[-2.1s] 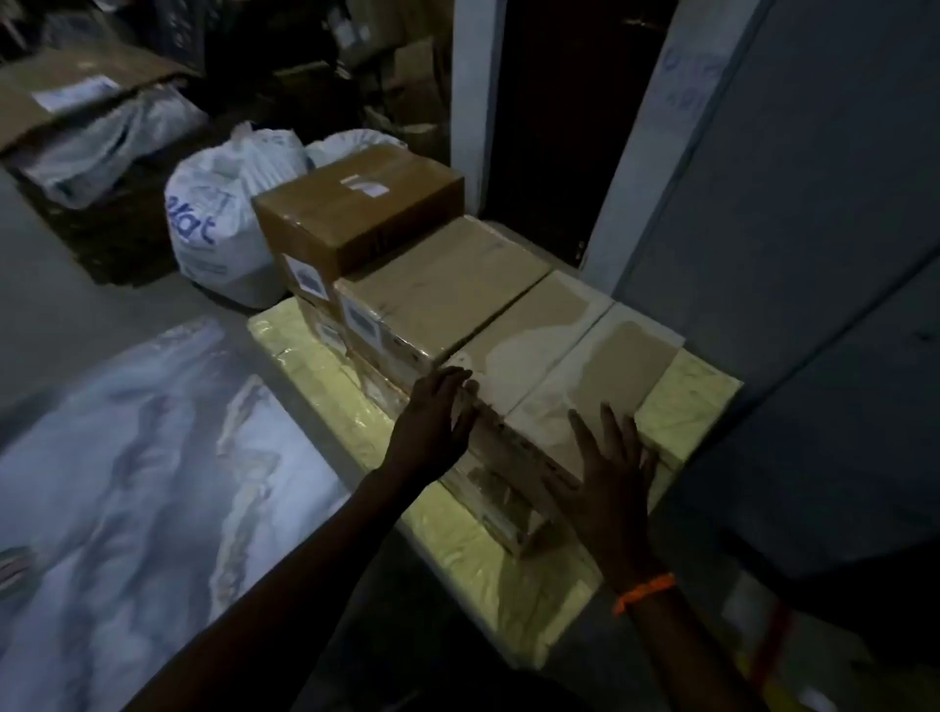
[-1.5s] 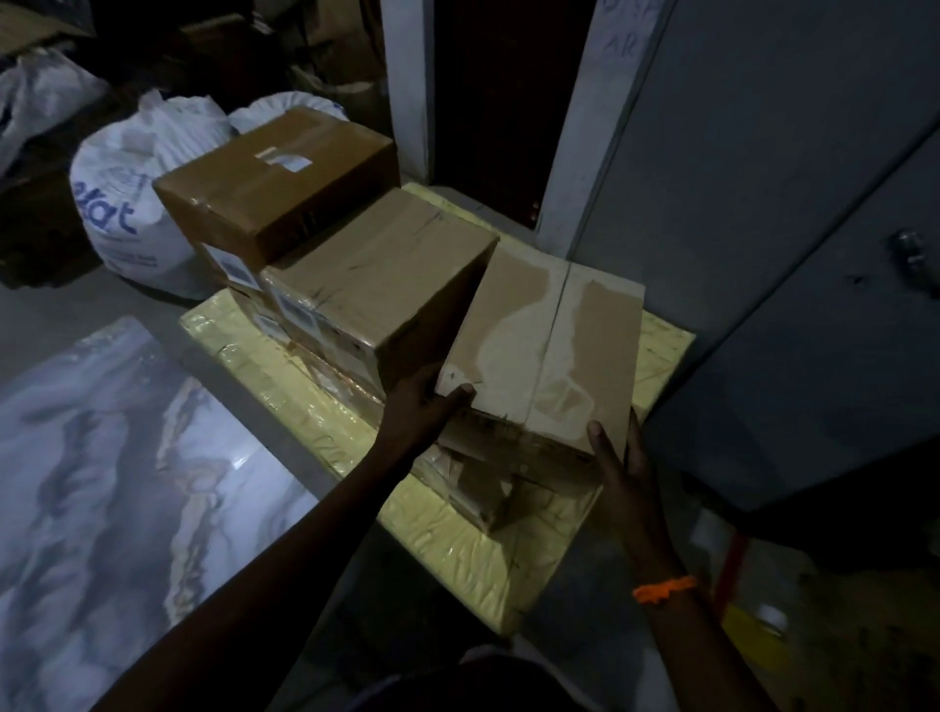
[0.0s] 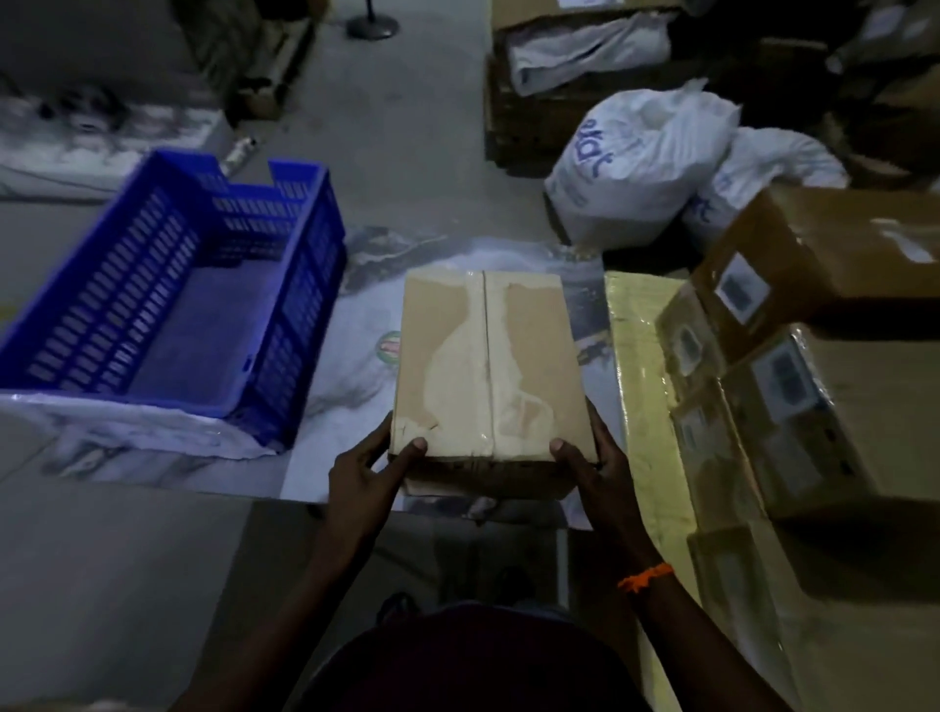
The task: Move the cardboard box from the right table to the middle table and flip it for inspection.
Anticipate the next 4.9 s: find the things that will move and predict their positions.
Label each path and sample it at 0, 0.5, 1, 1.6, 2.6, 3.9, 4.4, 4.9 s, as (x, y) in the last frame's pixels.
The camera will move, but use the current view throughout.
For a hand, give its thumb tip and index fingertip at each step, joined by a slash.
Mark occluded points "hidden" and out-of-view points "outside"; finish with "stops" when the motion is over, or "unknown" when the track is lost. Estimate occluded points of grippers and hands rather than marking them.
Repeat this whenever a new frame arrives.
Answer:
taped PICO cardboard box: (489, 382) (501, 387) (495, 390) (498, 356) (503, 335) (492, 381) (488, 398) (493, 394)
left hand: (423, 441)/(406, 412) (445, 472)/(422, 439) (429, 386)/(411, 372) (428, 294)/(414, 287) (396, 267)/(418, 274) (420, 401)/(402, 401) (408, 380)/(406, 374) (440, 340)/(432, 317)
right hand: (552, 439)/(573, 401) (563, 467)/(583, 414) (553, 363)/(573, 350) (558, 307)/(574, 286) (599, 282)/(586, 299) (591, 389)/(575, 404) (568, 363)/(566, 373) (548, 310)/(546, 313)

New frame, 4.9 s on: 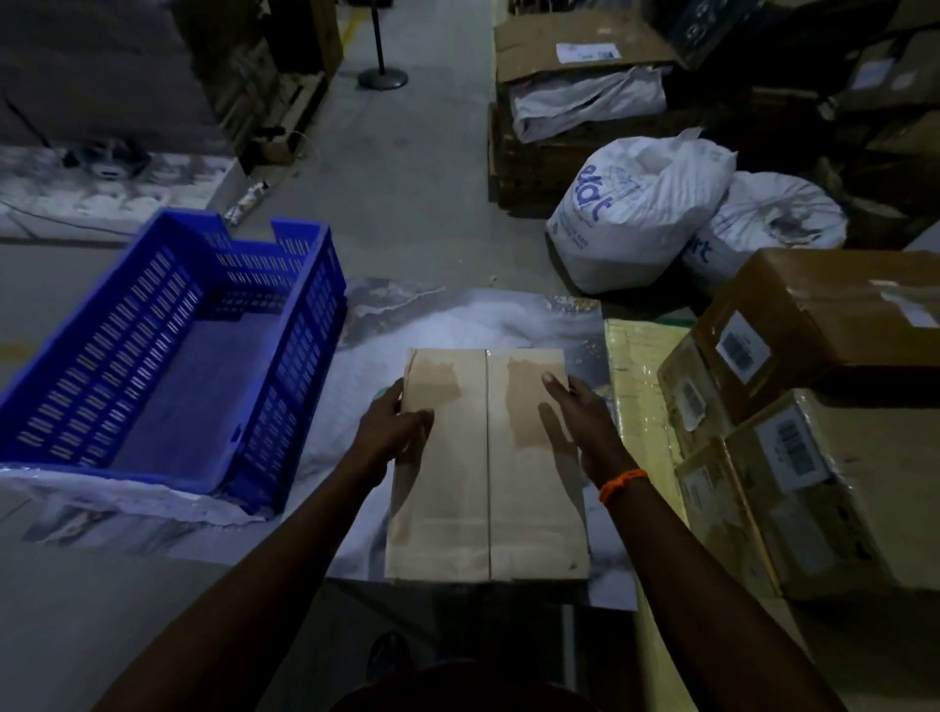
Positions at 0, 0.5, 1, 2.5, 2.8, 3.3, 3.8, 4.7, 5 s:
taped PICO cardboard box: (488, 462) (528, 379) (564, 397) (487, 442) (489, 441) (475, 417) (477, 475) (494, 434) (499, 459)
left hand: (434, 407)/(426, 382) (454, 373)/(426, 362) (485, 395)/(468, 355) (388, 440)/(389, 424) (390, 433)/(391, 390) (361, 395)/(368, 395) (360, 510)/(364, 509) (370, 385)/(373, 393) (386, 456)/(374, 441)
right hand: (544, 376)/(542, 377) (651, 378)/(634, 374) (665, 421)/(659, 411) (574, 441)/(593, 416) (570, 400)/(576, 389) (595, 400)/(586, 413) (602, 501)/(598, 505) (618, 393)/(612, 394) (626, 467)/(628, 461)

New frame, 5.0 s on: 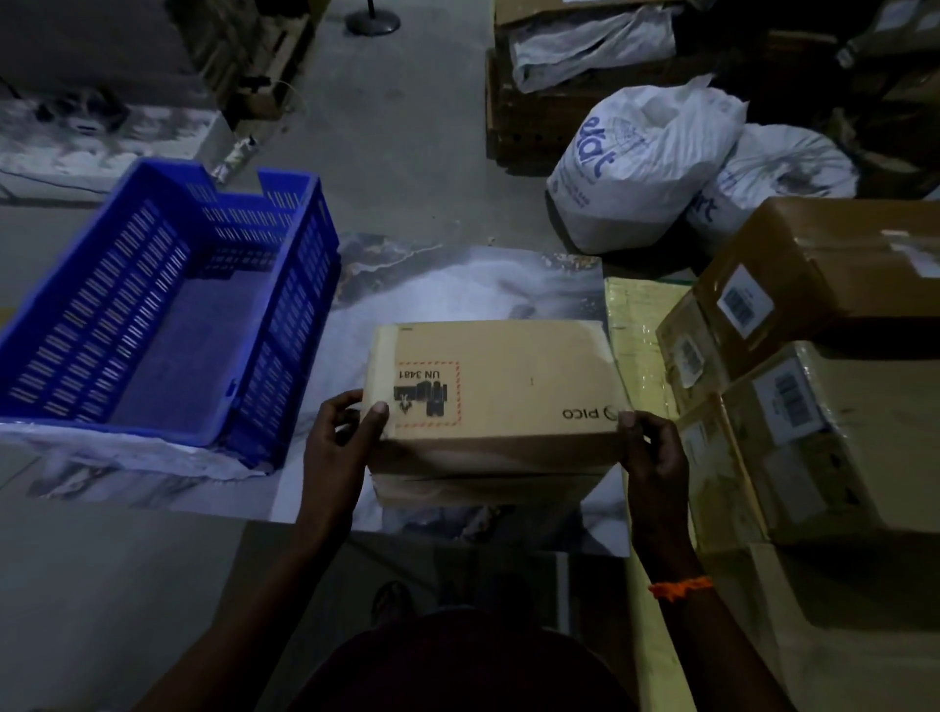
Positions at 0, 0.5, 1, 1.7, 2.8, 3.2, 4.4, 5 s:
taped PICO cardboard box: (495, 410) (498, 399) (499, 394) (500, 394) (483, 375) (481, 407) stops
left hand: (381, 407)/(370, 393) (400, 415)/(376, 371) (475, 407)/(471, 370) (467, 456)/(462, 397) (379, 350)/(365, 347) (398, 448)/(366, 425) (452, 463)/(450, 422) (412, 383)/(396, 362)
right hand: (623, 416)/(624, 412) (597, 416)/(621, 383) (508, 397)/(519, 356) (512, 449)/(524, 396) (591, 351)/(596, 371) (573, 451)/(595, 448) (501, 464)/(506, 422) (543, 369)/(557, 369)

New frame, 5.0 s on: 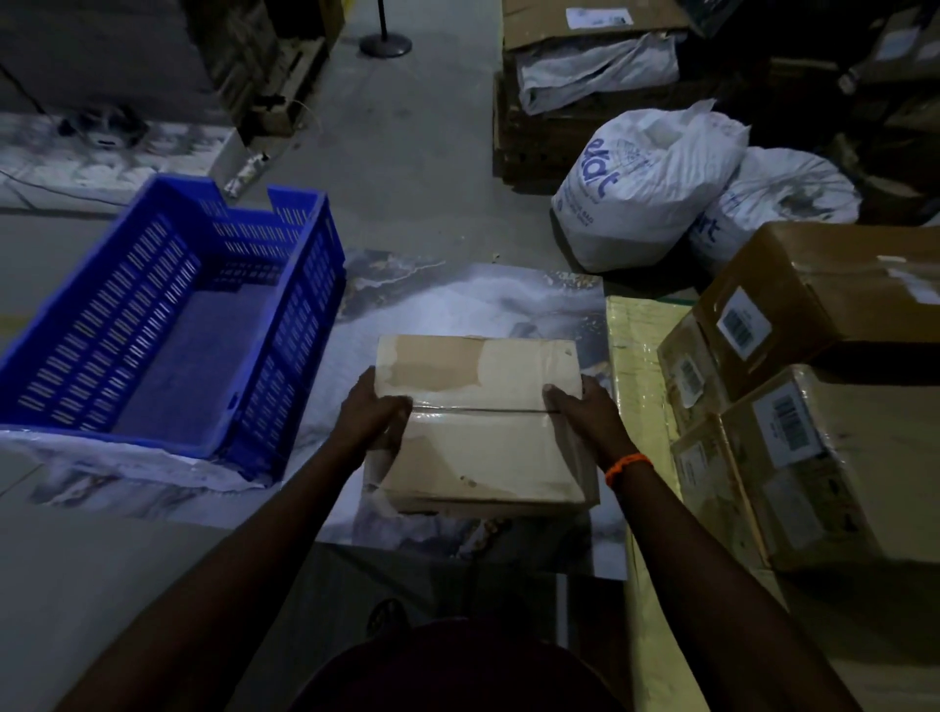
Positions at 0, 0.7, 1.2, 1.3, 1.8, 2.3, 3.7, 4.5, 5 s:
taped PICO cardboard box: (480, 423) (486, 404) (484, 424) (485, 427) (484, 427) (485, 423) (487, 435) stops
left hand: (411, 399)/(397, 377) (365, 372)/(364, 375) (376, 445)/(365, 391) (410, 426)/(412, 373) (458, 441)/(450, 396) (453, 488)/(459, 447) (413, 464)/(379, 411) (449, 485)/(442, 437) (449, 520)/(432, 446)
right hand: (542, 387)/(556, 387) (615, 378)/(605, 380) (574, 440)/(607, 394) (527, 426)/(551, 381) (498, 427)/(518, 386) (502, 489)/(512, 448) (550, 457)/(584, 428) (509, 485)/(521, 445) (548, 455)/(548, 427)

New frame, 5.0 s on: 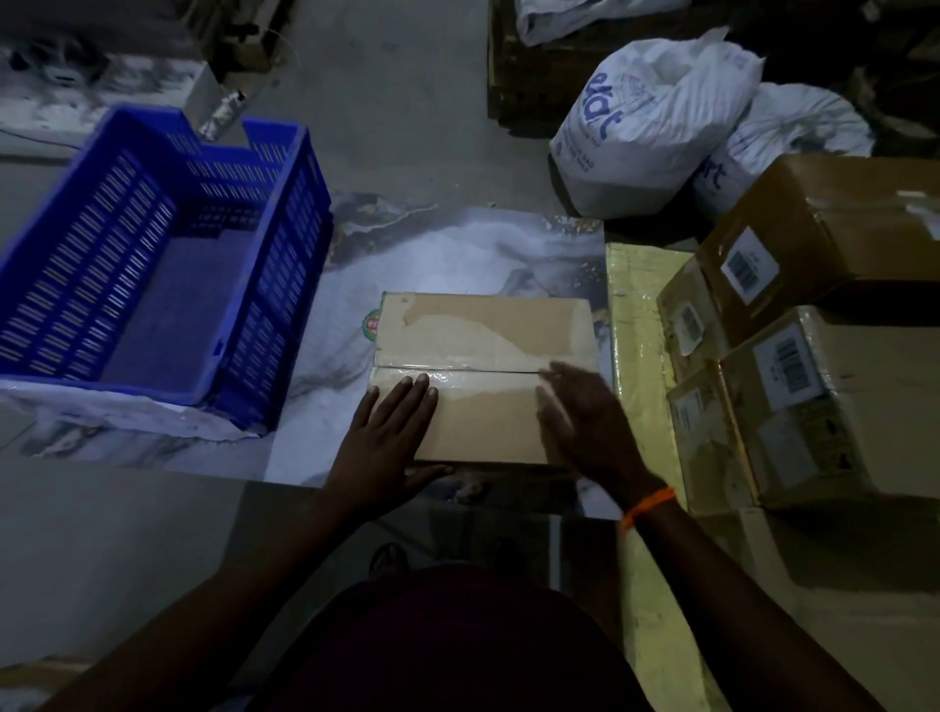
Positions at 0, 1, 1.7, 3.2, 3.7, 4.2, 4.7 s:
taped PICO cardboard box: (485, 380) (455, 326) (471, 340) (477, 342) (476, 345) (478, 345) (478, 318)
left hand: (445, 465)/(427, 393) (391, 399)/(383, 375) (376, 283)/(365, 260) (463, 363)/(463, 321) (448, 399)/(459, 358) (396, 258)/(401, 302) (391, 370)/(402, 306)
right hand: (545, 400)/(546, 372) (567, 355)/(554, 353) (573, 297)/(578, 272) (501, 359)/(502, 320) (512, 378)/(509, 348) (567, 246)/(541, 294) (561, 360)/(556, 346)

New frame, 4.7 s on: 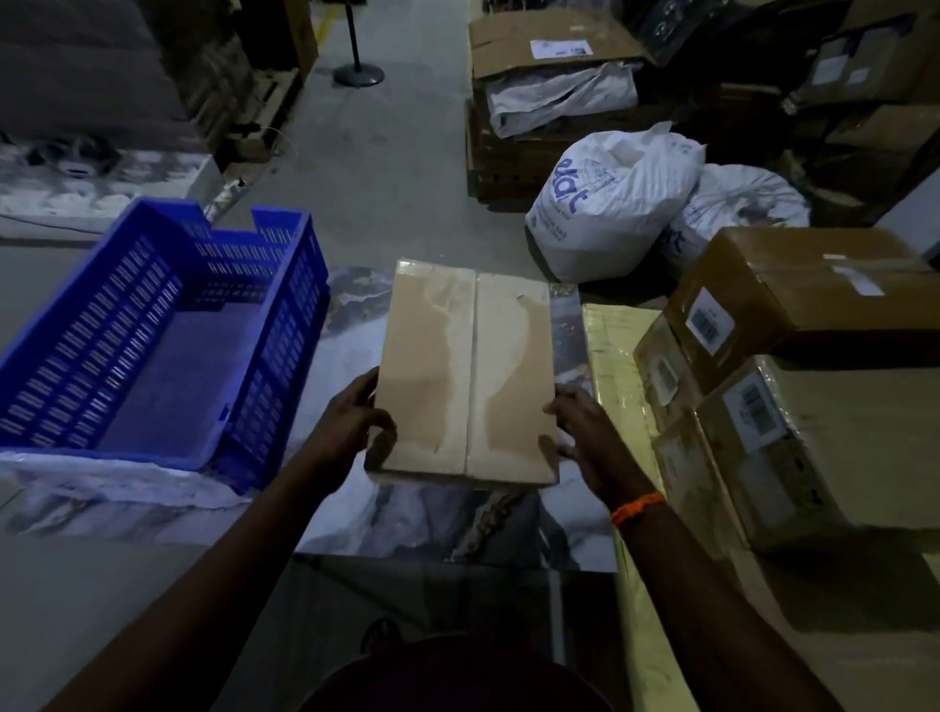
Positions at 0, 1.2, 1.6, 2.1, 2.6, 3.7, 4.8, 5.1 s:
taped PICO cardboard box: (468, 376) (477, 371) (475, 395) (473, 397) (474, 397) (474, 416) (440, 341) (383, 280)
left hand: (390, 427)/(400, 367) (374, 350)/(379, 351) (367, 395)/(366, 384) (451, 392)/(446, 355) (442, 432)/(449, 397) (400, 403)/(380, 372) (382, 367)/(374, 355) (331, 308)/(316, 302)
right hand: (547, 412)/(541, 399) (589, 376)/(573, 371) (580, 407)/(578, 392) (488, 376)/(507, 346) (491, 443)/(499, 403) (534, 418)/(551, 380) (492, 386)/(503, 347) (416, 319)/(438, 286)

